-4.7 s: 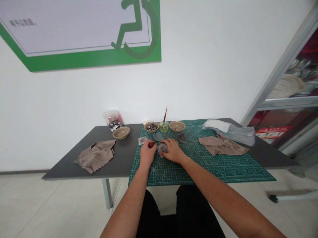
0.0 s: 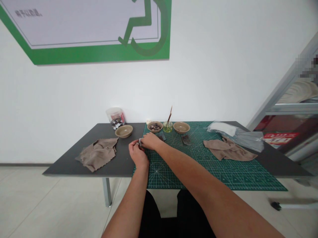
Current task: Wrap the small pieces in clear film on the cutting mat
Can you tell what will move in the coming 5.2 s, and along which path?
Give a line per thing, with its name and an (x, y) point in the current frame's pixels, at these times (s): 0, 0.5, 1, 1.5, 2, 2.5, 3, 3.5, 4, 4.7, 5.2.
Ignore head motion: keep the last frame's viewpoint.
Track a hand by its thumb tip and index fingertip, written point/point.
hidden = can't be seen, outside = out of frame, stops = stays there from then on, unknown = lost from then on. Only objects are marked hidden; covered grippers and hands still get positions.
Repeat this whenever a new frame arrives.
blue-grey sandpaper square with pale back: (141, 142) (142, 142) (154, 132) (167, 143) (169, 143) (169, 143) (168, 143) (170, 143) (169, 143) (170, 142) (170, 140)
left hand: (137, 144)/(138, 141) (138, 143)/(139, 141) (144, 140)/(142, 137) (162, 146)/(160, 144) (163, 147)/(163, 147) (163, 147)/(163, 147) (163, 147)/(164, 148) (165, 148)/(165, 149) (164, 148)/(165, 150) (163, 145)/(163, 147) (163, 146)/(160, 143)
right hand: (141, 144)/(143, 142) (142, 145)/(142, 141) (155, 134)/(151, 128) (166, 140)/(165, 137) (165, 143)/(167, 141) (164, 144)/(164, 144) (164, 143)/(163, 144) (164, 143)/(165, 145) (164, 144)/(164, 145) (167, 141)/(168, 142) (167, 140)/(169, 139)

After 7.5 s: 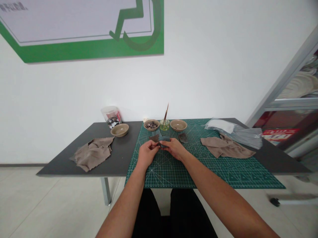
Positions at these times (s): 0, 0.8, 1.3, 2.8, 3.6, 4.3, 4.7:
blue-grey sandpaper square with pale back: (165, 140) (165, 140) (166, 140) (162, 141) (164, 140) (161, 155) (163, 158)
left hand: (159, 146)/(158, 148) (159, 146)/(158, 149) (160, 147)/(158, 150) (157, 146)/(159, 146) (157, 143)/(155, 141) (157, 144)/(155, 142) (159, 150)/(161, 148)
right hand: (160, 142)/(159, 142) (160, 143)/(160, 142) (160, 142)/(160, 142) (160, 142)/(158, 142) (162, 139)/(162, 138) (156, 163)/(158, 155) (161, 149)/(158, 147)

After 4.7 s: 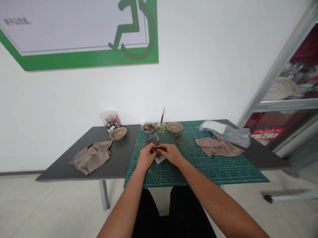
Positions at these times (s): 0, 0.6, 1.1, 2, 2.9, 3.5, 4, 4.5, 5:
blue-grey sandpaper square with pale back: (160, 159) (158, 165) (158, 164) (158, 162) (156, 162) (156, 162) (156, 163) (155, 160) (154, 157)
small dark wooden piece: (155, 149) (162, 160) (163, 162) (164, 159) (161, 159) (160, 159) (160, 159) (159, 161) (176, 147)
left hand: (156, 151)/(158, 150) (156, 159)/(157, 160) (154, 163)/(157, 162) (154, 162)/(158, 158) (154, 163)/(156, 161) (153, 162)/(156, 158) (153, 162)/(156, 158) (153, 163)/(157, 160) (149, 159)/(151, 154)
right hand: (158, 150)/(155, 148) (160, 164)/(159, 163) (160, 165)/(160, 166) (162, 162)/(160, 164) (159, 162)/(158, 162) (158, 161)/(157, 163) (158, 160)/(158, 163) (156, 163)/(156, 165) (171, 149)/(172, 145)

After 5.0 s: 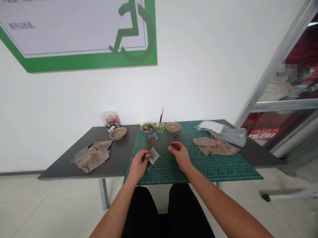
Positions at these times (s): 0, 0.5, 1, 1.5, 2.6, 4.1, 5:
blue-grey sandpaper square with pale back: (153, 155) (139, 142) (137, 145) stops
small dark wooden piece: (174, 146) (175, 145) (167, 147) (155, 146) stops
left hand: (148, 157)/(150, 153) (138, 145)/(141, 144) (162, 147)/(163, 146) (159, 148)/(157, 143) (153, 145)/(153, 142) (156, 145)/(156, 144) (157, 146)/(157, 144)
right hand: (169, 148)/(170, 144) (169, 147)/(171, 144) (166, 149)/(166, 146) (165, 130)/(164, 127) (160, 116)/(161, 118) (158, 113)/(159, 115) (159, 109)/(161, 110)

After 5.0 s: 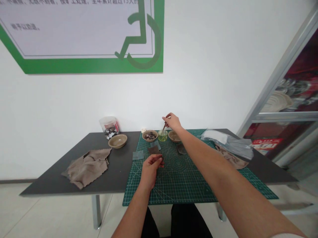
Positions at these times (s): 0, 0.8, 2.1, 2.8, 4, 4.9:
wooden-handled brush: (165, 125) (166, 125) (179, 134) (176, 149) (176, 151) (172, 124)
right hand: (163, 117)/(165, 118) (164, 122)/(165, 127) (186, 129)/(184, 132) (182, 144)/(182, 146) (182, 146)/(181, 148) (170, 122)/(170, 123)

